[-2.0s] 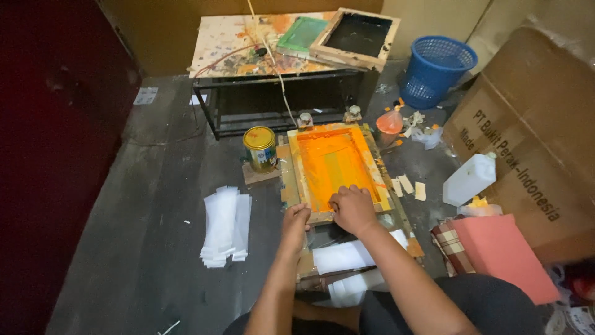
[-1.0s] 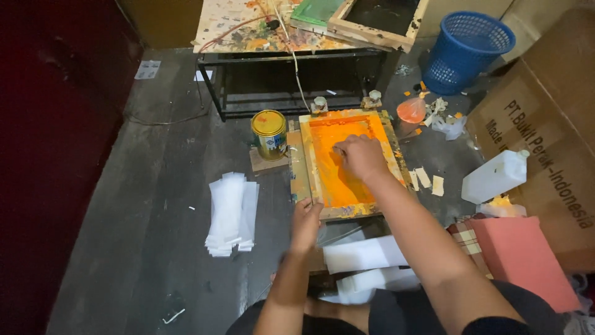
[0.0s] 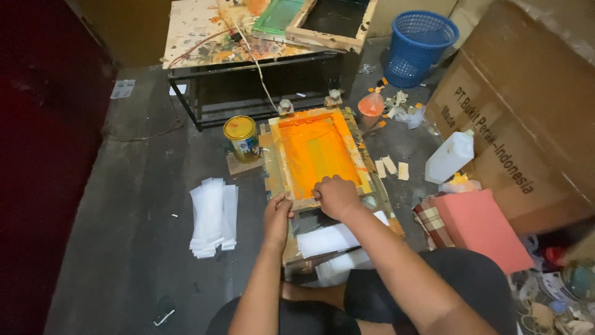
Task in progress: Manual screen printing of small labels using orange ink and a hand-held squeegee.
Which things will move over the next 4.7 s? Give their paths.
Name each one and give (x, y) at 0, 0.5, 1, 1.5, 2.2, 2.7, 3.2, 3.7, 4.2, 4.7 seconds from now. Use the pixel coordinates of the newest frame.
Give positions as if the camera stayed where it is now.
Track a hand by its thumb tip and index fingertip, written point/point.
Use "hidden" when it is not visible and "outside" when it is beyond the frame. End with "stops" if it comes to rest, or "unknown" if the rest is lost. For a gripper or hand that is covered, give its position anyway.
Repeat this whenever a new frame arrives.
small wooden squeegee: (328, 193) (328, 190) (317, 143) (329, 183) (334, 191) (333, 191) (321, 146) (322, 165) (334, 190) (364, 184)
left hand: (291, 200)/(284, 195) (290, 199)/(285, 196) (290, 201)/(286, 200) (295, 204)/(283, 199) (300, 212)/(284, 198) stops
right hand: (324, 200)/(319, 198) (326, 194)/(319, 193) (313, 146)/(309, 145) (328, 193)/(323, 189) (334, 200)/(322, 190) (334, 200)/(323, 191) (320, 149)/(309, 144) (320, 175)/(315, 166) (340, 196)/(330, 187) (372, 199)/(358, 184)

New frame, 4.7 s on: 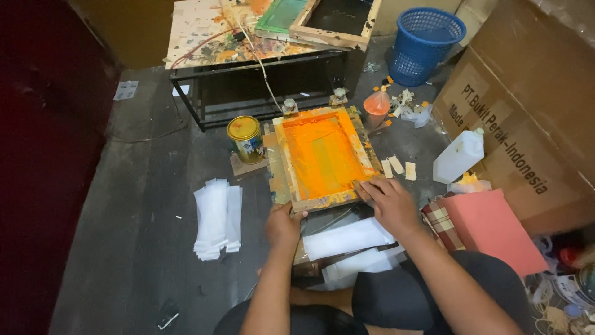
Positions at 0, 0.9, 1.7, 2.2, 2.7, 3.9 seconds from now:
wooden screen frame with orange ink: (325, 156) (324, 153) (322, 143) (319, 125) (314, 120) (315, 117)
small wooden squeegee: (368, 184) (369, 181) (366, 155) (357, 120) (350, 110) (349, 105)
translucent white label strip: hidden hidden (331, 184) (331, 184) (333, 167) (342, 188)
left hand: (307, 214)/(290, 205) (308, 210)/(290, 201) (289, 196)/(277, 182) (334, 216)/(321, 193) (340, 215)/(326, 197) (323, 212)/(327, 207)
right hand: (376, 200)/(362, 184) (369, 197)/(359, 179) (350, 178)/(362, 153) (347, 144)/(353, 117) (345, 132)/(349, 106) (344, 129)/(348, 102)

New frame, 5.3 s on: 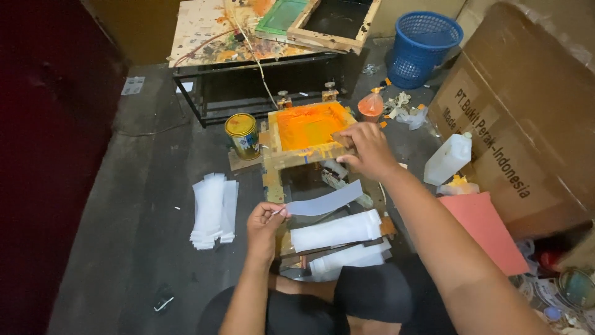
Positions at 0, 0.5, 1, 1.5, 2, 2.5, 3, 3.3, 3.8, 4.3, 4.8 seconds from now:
wooden screen frame with orange ink: (313, 131) (317, 146) stops
small wooden squeegee: (346, 138) (347, 168) (351, 175) stops
translucent white label strip: (324, 202) (321, 189) (320, 183) (324, 193) (333, 205) (335, 209) (314, 206) (318, 203) (315, 205) (297, 192) (231, 183)
left hand: (284, 211)/(280, 210) (283, 207)/(279, 206) (285, 206)/(280, 205) (291, 210)/(286, 209) (297, 215)/(292, 212) (298, 219)/(295, 213) (275, 221)/(273, 213) (275, 223)/(275, 215) (265, 224)/(271, 209) (258, 213)/(251, 208) (210, 220)/(206, 210)
right hand: (337, 161)/(341, 134) (342, 185)/(343, 169) (350, 198)/(347, 180) (363, 175)/(356, 170) (366, 193)/(361, 188) (377, 199)/(375, 193) (362, 195)/(359, 186) (361, 196)/(359, 188) (360, 196)/(358, 189) (343, 182)/(336, 170) (260, 153)/(247, 149)

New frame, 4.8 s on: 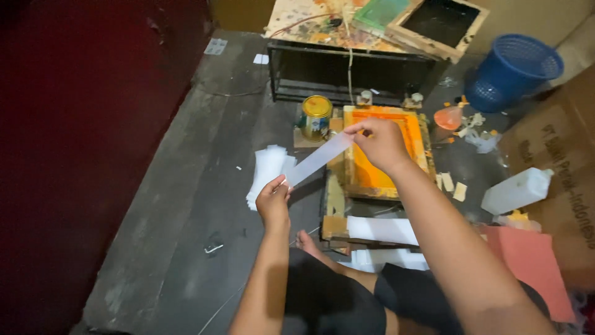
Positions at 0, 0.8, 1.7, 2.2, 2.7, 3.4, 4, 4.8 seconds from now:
translucent white label strip: (318, 159) (280, 177) (286, 167) (291, 180) stops
left hand: (286, 187)/(282, 177) (279, 199)/(267, 196) (284, 202)/(267, 202) (287, 199)/(268, 193) (365, 211)/(365, 199) (367, 232)/(372, 219) (374, 232)/(377, 222) (371, 229)/(377, 220)
right hand: (356, 139)/(346, 132) (273, 158)/(272, 151) (278, 184)/(267, 163) (331, 213)/(324, 189) (435, 223)/(429, 209) (423, 238)/(423, 219) (429, 234)/(423, 224) (435, 235)/(427, 223)

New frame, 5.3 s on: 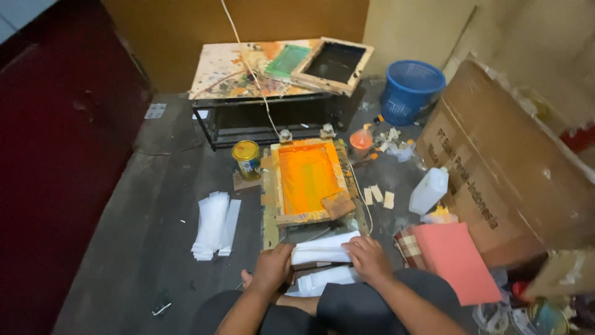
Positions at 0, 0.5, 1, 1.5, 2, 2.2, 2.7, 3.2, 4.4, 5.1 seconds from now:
translucent white label strip: (322, 248) (323, 248) (320, 246) (320, 242) (319, 249) (320, 255) (324, 257) (324, 272) (316, 234) (300, 235)
left hand: (290, 256)/(292, 247) (288, 251)/(291, 244) (287, 246)/(284, 245) (287, 244)/(285, 238) (286, 245)/(283, 233) (285, 246)/(285, 237) (309, 246)/(312, 236) (310, 238)/(311, 226) (297, 263)/(300, 253) (288, 259)/(291, 252)
right hand: (349, 253)/(344, 245) (354, 245)/(351, 237) (354, 243)/(353, 237) (355, 241)/(352, 238) (351, 252)/(352, 230) (351, 256)/(343, 247) (336, 270)/(333, 255) (321, 266)/(322, 268) (334, 220)/(334, 218) (325, 226)/(323, 210)

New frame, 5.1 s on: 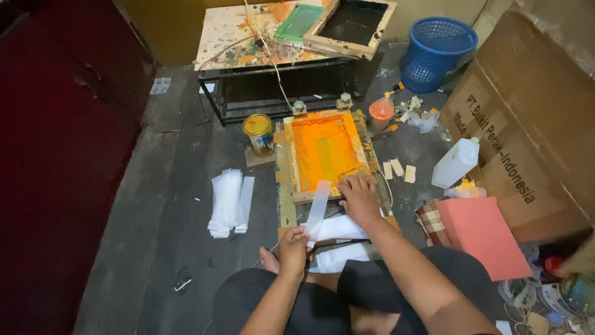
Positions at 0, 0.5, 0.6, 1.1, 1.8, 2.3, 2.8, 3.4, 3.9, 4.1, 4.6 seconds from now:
wooden screen frame with orange ink: (328, 154) (325, 150) (325, 149) (318, 117) (314, 105) stops
translucent white label strip: (317, 212) (316, 210) (317, 209) (318, 208) (319, 173) (320, 169) (326, 164) (322, 163) stops
left hand: (305, 237)/(307, 229) (307, 239)/(307, 230) (308, 239)/(308, 231) (311, 228)/(308, 223) (324, 202)/(317, 195) (330, 208)/(323, 193) (337, 208)/(327, 193) (336, 209)/(326, 191) (337, 208)/(326, 191) (337, 208)/(326, 190) (329, 195)/(319, 179)
right hand: (343, 202)/(340, 186) (341, 192)/(339, 181) (339, 187)/(339, 176) (337, 119)/(337, 112) (330, 103)/(332, 94) stops

